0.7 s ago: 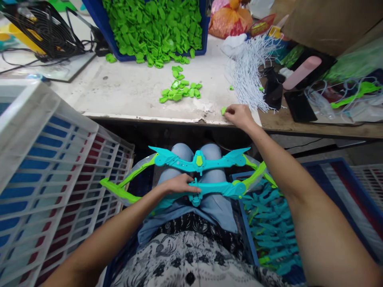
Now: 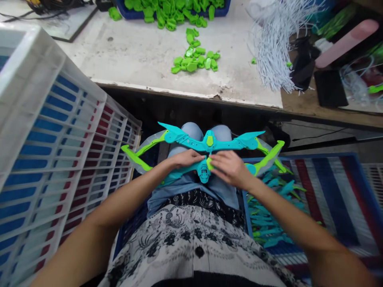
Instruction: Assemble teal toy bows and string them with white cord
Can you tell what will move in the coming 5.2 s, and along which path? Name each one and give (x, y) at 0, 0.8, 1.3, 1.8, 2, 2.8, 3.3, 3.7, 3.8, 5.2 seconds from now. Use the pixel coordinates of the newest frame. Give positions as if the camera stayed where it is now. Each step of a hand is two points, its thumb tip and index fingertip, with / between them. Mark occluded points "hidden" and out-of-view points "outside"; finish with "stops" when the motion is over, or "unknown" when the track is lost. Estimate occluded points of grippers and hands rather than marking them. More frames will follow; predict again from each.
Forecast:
teal and green toy bow: (204, 168) (206, 170) (205, 180) (202, 176) stops
small green plastic cap: (209, 163) (204, 177) hidden hidden hidden hidden hidden hidden hidden hidden
small green plastic cap: hidden hidden hidden (213, 62) (219, 68) (240, 83) (225, 109) (203, 175) (203, 176) hidden
left hand: (208, 157)/(201, 167) (208, 173)/(202, 169) (206, 185)/(210, 175) (203, 184)/(207, 165) (202, 182)/(207, 164) (203, 176)/(202, 158) (204, 166)/(206, 166) (206, 168)/(204, 170) (207, 168)/(204, 171) (207, 177)/(204, 172)
right hand: (214, 165)/(210, 159) (205, 177)/(206, 165) (218, 149)/(214, 144) (214, 67)/(212, 61) (221, 71)/(215, 65) (244, 82)/(237, 77) (226, 119)/(224, 112) (205, 183)/(201, 177) (205, 182)/(200, 176) (203, 180)/(202, 168)

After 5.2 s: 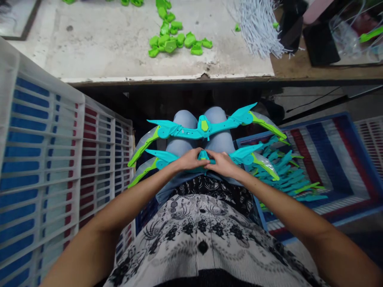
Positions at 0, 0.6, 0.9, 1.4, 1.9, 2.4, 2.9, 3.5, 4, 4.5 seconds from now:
small green plastic cap: hidden hidden hidden hidden (203, 164) (204, 162) (203, 162) hidden hidden (206, 152)
left hand: (209, 161)/(205, 157) (208, 162)/(206, 156) (209, 164)/(205, 158) (209, 162)/(205, 156) (198, 171)/(202, 153) (210, 166)/(202, 148) (207, 164)/(200, 151) (209, 160)/(202, 163) (206, 161)/(200, 159) (201, 165)/(207, 155)
right hand: (205, 165)/(203, 153) (203, 166)/(204, 152) (204, 167)/(203, 154) (204, 169)/(204, 156) (204, 169)/(201, 156) (210, 165)/(202, 152) (209, 162)/(203, 152) (205, 166)/(203, 148) (202, 167)/(199, 150) (215, 161)/(206, 152)

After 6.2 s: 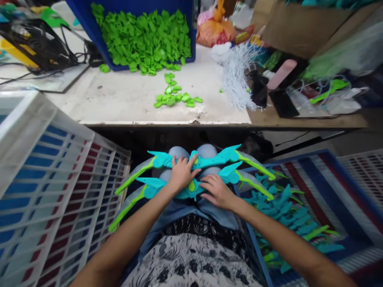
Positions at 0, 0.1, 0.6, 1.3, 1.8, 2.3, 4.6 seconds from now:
teal and green toy bow: (192, 188) (191, 187) (191, 187) (191, 187) (191, 187) (200, 186) (193, 196)
white cord: hidden hidden hidden hidden (247, 104) (261, 155) (199, 212)
white cord: hidden hidden hidden hidden (245, 103) (265, 155) (247, 164)
left hand: (199, 169)/(196, 155) (198, 169)/(196, 155) (193, 168)/(191, 155) (193, 168)/(191, 156) (193, 168)/(190, 156) (213, 174)/(212, 166) (169, 204)/(166, 201)
right hand: (203, 191)/(201, 185) (217, 162)/(214, 161) (231, 98)/(236, 93) (229, 102)/(230, 99) (236, 112)/(242, 110) (281, 198)/(280, 200) (279, 199)/(274, 200)

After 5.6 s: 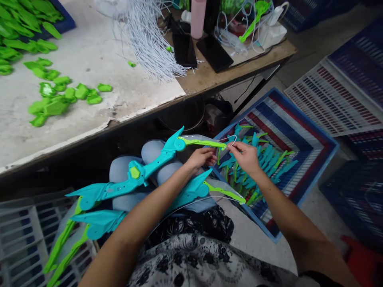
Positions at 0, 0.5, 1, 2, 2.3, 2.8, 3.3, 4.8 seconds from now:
teal and green toy bow: (135, 174) (135, 174) (113, 180) (137, 172) (143, 163) (151, 168) (147, 170) (95, 223)
white cord: (230, 140) (209, 154) (202, 153) (179, 178) (189, 183) (111, 201) (115, 192) (116, 213)
left hand: (213, 154)/(217, 152) (204, 155)/(204, 159) (203, 157)/(205, 161) (116, 224)/(135, 203) (114, 224)/(132, 217) outside outside outside
right hand: (229, 146)/(226, 147) (219, 150)/(219, 140) (194, 146)/(192, 136) (139, 179)/(135, 169) (120, 177)/(107, 171) (124, 176)/(123, 169) (123, 178)/(121, 172) outside

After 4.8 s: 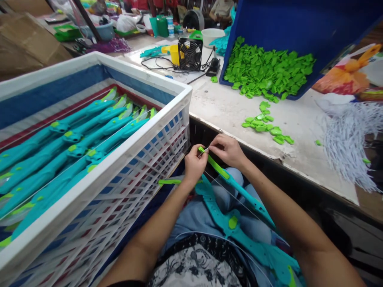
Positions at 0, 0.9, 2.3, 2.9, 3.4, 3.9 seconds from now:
teal and green toy bow: (233, 223) (233, 223) (233, 223) (233, 223) (238, 225) (244, 244)
teal and green toy bow: (254, 205) (257, 205) (260, 205) (263, 209) (259, 211) (259, 211)
white cord: (224, 238) hidden hidden hidden (209, 234) (239, 269)
white cord: (242, 205) (257, 215) (266, 226) (256, 231) (243, 234) (243, 234)
left hand: (207, 151)/(205, 148) (200, 141)/(201, 142) (211, 154)/(210, 155) (191, 190)/(192, 187) (189, 235)/(186, 240) (215, 221)/(219, 217)
right hand: (208, 148)/(209, 151) (206, 149)/(205, 151) (214, 154)/(210, 155) (209, 167)/(206, 166) (189, 188)/(185, 175) (191, 196)/(185, 181)

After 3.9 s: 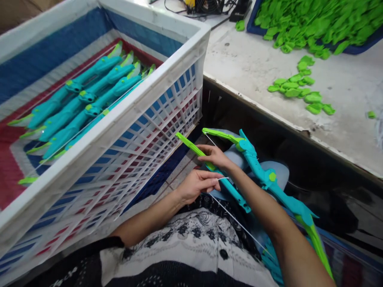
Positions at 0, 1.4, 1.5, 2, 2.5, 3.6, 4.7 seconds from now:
teal and green toy bow: (244, 206) (244, 215) (244, 215) (234, 218) (230, 217) (236, 219) (240, 229)
white cord: (236, 222) (212, 207) (212, 207) (212, 209) (223, 179) (223, 209) (216, 210)
left hand: (220, 181)/(224, 179) (189, 141)/(189, 144) (190, 139)/(188, 142) (189, 138)/(188, 136) (193, 144)/(200, 144) (198, 125)/(195, 126) (197, 135)/(198, 138)
right hand: (197, 160)/(193, 147) (201, 165)/(198, 153) (201, 165)/(197, 153) (196, 136)/(193, 133) (245, 84)/(245, 87) (197, 124)/(193, 125) (201, 134)/(198, 138)

